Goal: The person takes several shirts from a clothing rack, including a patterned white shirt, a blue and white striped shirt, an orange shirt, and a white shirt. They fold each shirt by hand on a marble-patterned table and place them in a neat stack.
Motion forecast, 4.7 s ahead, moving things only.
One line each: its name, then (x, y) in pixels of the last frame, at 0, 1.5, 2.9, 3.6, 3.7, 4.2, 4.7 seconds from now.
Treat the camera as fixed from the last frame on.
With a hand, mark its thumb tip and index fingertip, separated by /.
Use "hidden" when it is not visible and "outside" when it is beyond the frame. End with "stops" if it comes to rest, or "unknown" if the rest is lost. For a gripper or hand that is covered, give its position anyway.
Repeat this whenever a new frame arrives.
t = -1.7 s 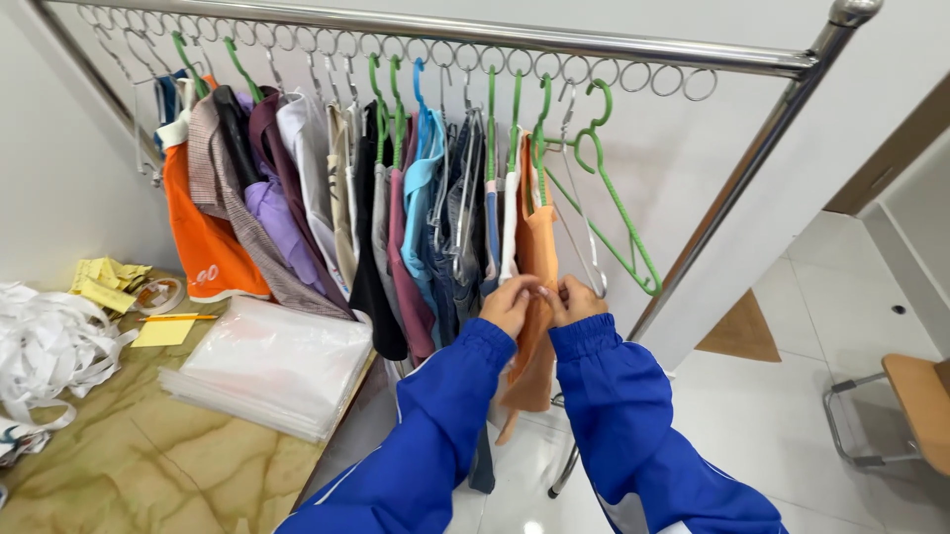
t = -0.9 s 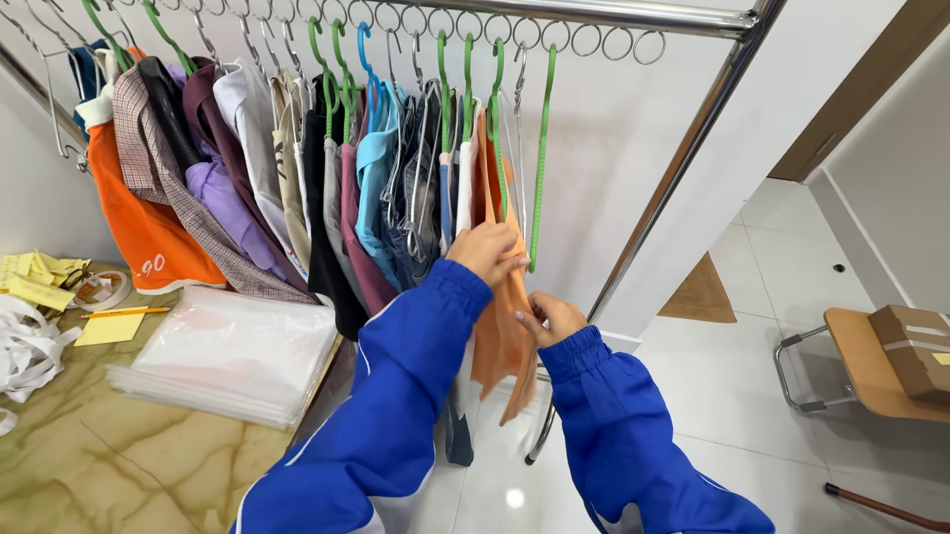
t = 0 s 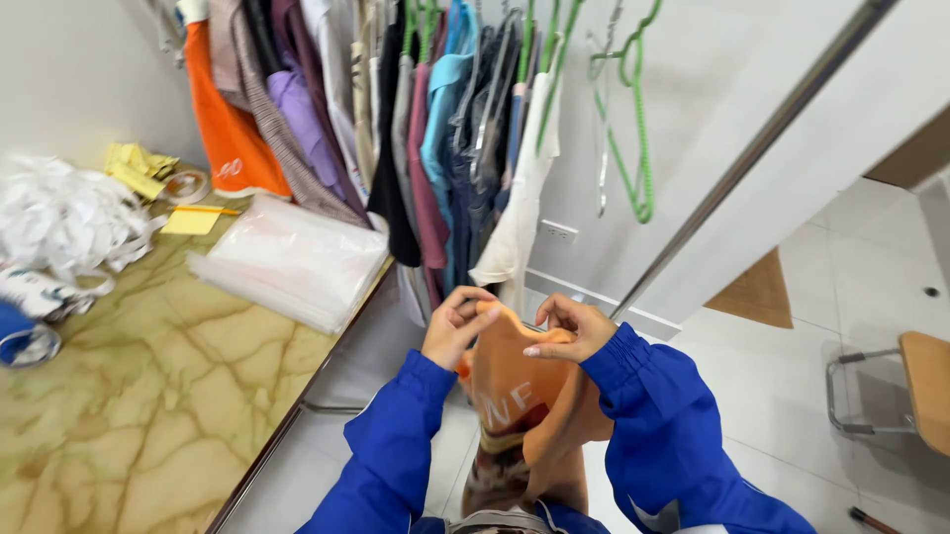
light orange printed T-shirt: (522, 389) (479, 409) (467, 366) (462, 336) (468, 348) (479, 371) (487, 370)
left hand: (498, 310)/(489, 298) (464, 344)/(443, 329) (350, 340)/(334, 339) (375, 293)/(378, 300) (420, 293)/(425, 306) (489, 306)/(489, 302) (460, 362)/(412, 272)
right hand: (531, 352)/(541, 323) (469, 314)/(457, 314) (559, 271)/(561, 272) (528, 261)/(527, 261) (491, 277)/(488, 274) (466, 322)/(464, 320) (492, 352)/(472, 335)

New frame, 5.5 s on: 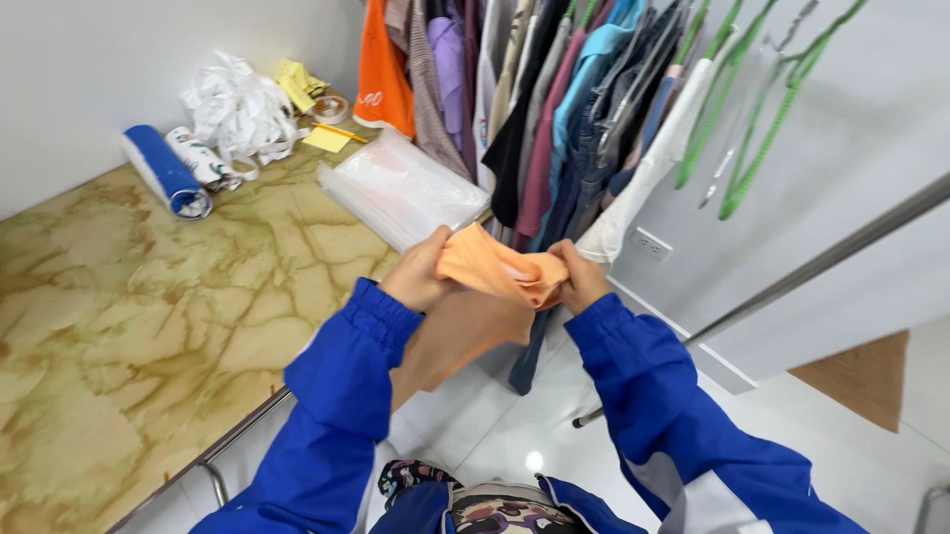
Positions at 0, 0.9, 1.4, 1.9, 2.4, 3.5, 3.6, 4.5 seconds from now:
light orange printed T-shirt: (478, 297) (396, 291) (371, 315) (380, 310) (377, 301) (304, 315) (298, 320) (311, 328)
left hand: (476, 291)/(461, 248) (340, 264)/(333, 260) (341, 263)/(337, 267) (351, 258)/(346, 263) (319, 262)/(316, 268) (210, 310)/(198, 294) (196, 308)/(185, 292) (195, 344)/(214, 313)
right hand: (555, 272)/(546, 253) (467, 234)/(455, 230) (420, 291)/(425, 264) (419, 293)/(416, 260) (441, 290)/(444, 284) (343, 228)/(331, 233) (326, 227)/(316, 233) (338, 249)/(330, 245)

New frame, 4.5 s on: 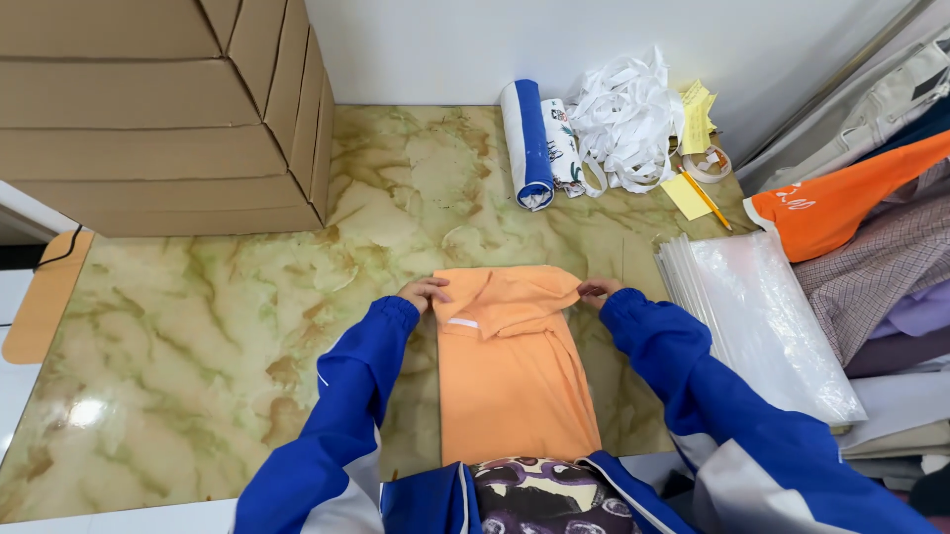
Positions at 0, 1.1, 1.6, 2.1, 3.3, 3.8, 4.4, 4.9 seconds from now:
left hand: (421, 307)/(452, 293) (446, 309)/(421, 280) (458, 322)/(459, 292) (464, 297)/(457, 302) (451, 308)/(465, 294) (467, 314)/(467, 285) (469, 298)/(465, 291) (473, 331)/(460, 292)
right hand: (579, 296)/(575, 287) (570, 284)/(578, 265) (532, 325)/(518, 286) (539, 310)/(528, 291) (541, 308)/(538, 291) (539, 316)/(533, 277) (548, 314)/(545, 287) (537, 318)/(544, 285)

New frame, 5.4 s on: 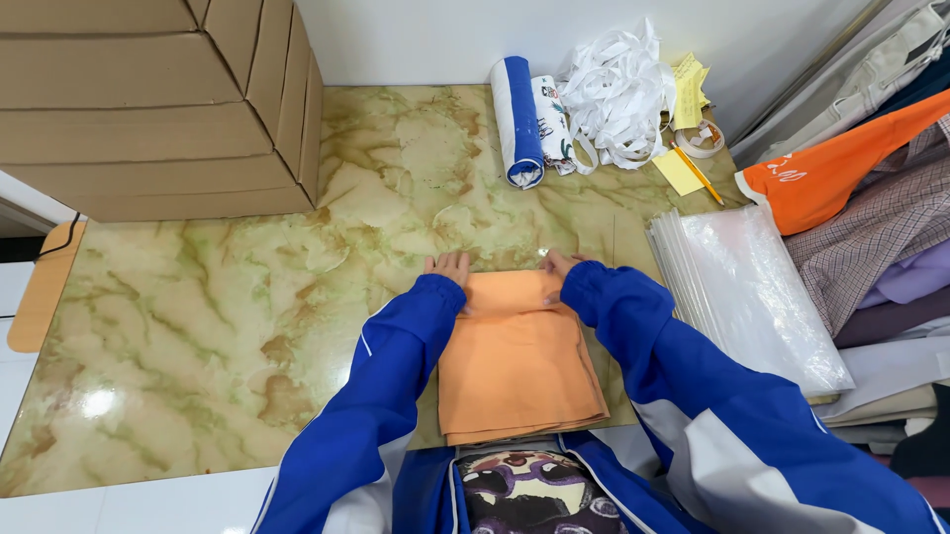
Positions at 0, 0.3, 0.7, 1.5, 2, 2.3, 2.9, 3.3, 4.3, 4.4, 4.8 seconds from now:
light orange printed T-shirt: (515, 353) (509, 336) (509, 336) (517, 303) (518, 302) (526, 306) (482, 259) (463, 217) (492, 132) (489, 128) (481, 125)
left hand: (469, 319)/(463, 270) (471, 272)/(466, 271) (479, 294)/(486, 278) (480, 275)/(479, 270) (503, 321)/(490, 286) (493, 317)/(502, 289) (520, 293)/(490, 297) (475, 244)/(453, 252) (481, 163)/(473, 180) (483, 179)/(473, 192) (593, 176)/(597, 179)
right hand: (539, 303)/(547, 272) (547, 311)/(537, 275) (537, 308)/(531, 276) (545, 307)/(538, 264) (549, 312)/(545, 280) (548, 335)/(545, 288) (512, 324)/(515, 278) (482, 257)/(497, 255) (608, 220)/(614, 210) (620, 215)/(626, 206) (861, 290)/(864, 281)

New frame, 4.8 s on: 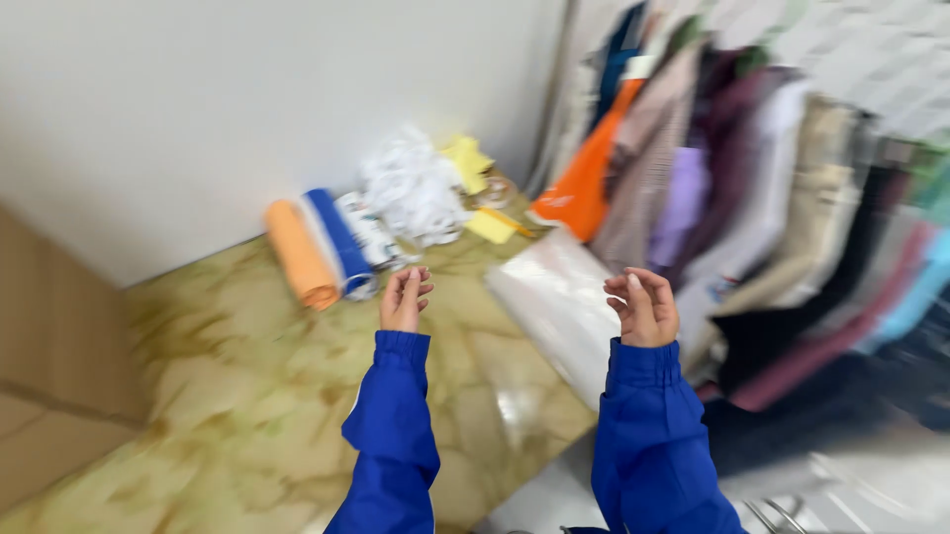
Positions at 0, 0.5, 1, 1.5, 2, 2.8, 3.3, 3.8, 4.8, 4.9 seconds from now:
plain white shirt: hidden outside (941, 443) (948, 459) outside (874, 518) outside outside (695, 509) (703, 523)
left hand: (415, 271)/(422, 270) (698, 344)/(707, 348) (948, 413)/outside outside outside (911, 466)/(903, 456) (896, 463)/(871, 437) (861, 482)/(848, 460) (710, 428)/(678, 383) (721, 459)/(677, 380)
right hand: (633, 279)/(632, 270) (880, 427)/(886, 415) outside outside outside (881, 516)/(882, 494) outside (832, 495)/(832, 485) (695, 436)/(683, 422) (696, 446)/(685, 437)

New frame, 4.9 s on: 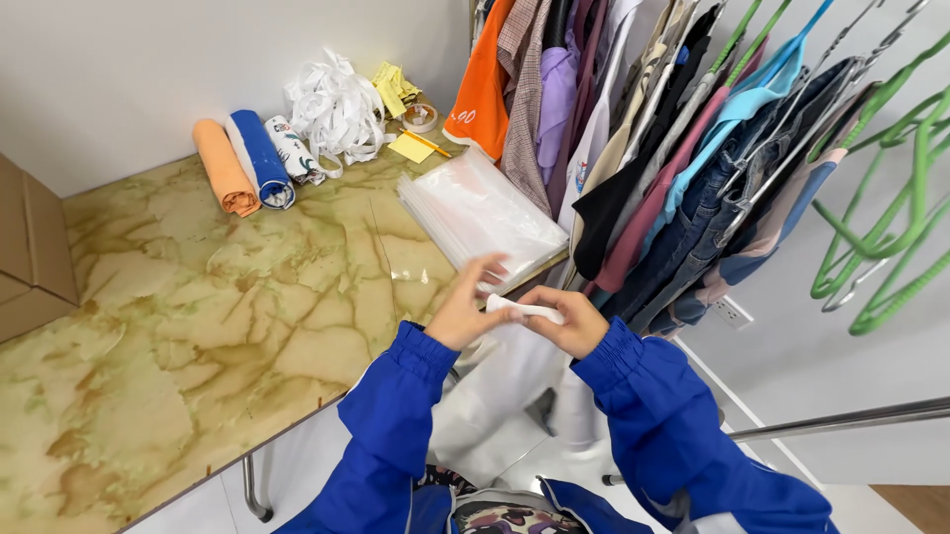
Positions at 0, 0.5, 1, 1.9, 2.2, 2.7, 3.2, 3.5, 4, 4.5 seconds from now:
plain white shirt: (512, 371) (538, 372) (542, 347) (534, 346) (542, 362) (556, 377) (496, 326) (464, 330) (384, 321) (352, 322)
left hand: (526, 316)/(505, 257) (469, 333)/(465, 323) (455, 338)/(438, 326) (543, 268)/(544, 276) (565, 284)/(574, 306) (532, 357)/(532, 306) (487, 315)/(468, 295) (401, 346)/(390, 347) (325, 305)/(315, 287) (281, 286)/(274, 271)
right hand: (525, 317)/(516, 310) (629, 279)/(609, 279) (638, 304)/(635, 298) (541, 284)/(539, 311) (528, 350)/(548, 335) (575, 372)/(566, 356) (572, 289)/(576, 274) (526, 288)/(522, 288) (421, 257)/(420, 249) (354, 228)/(359, 236)

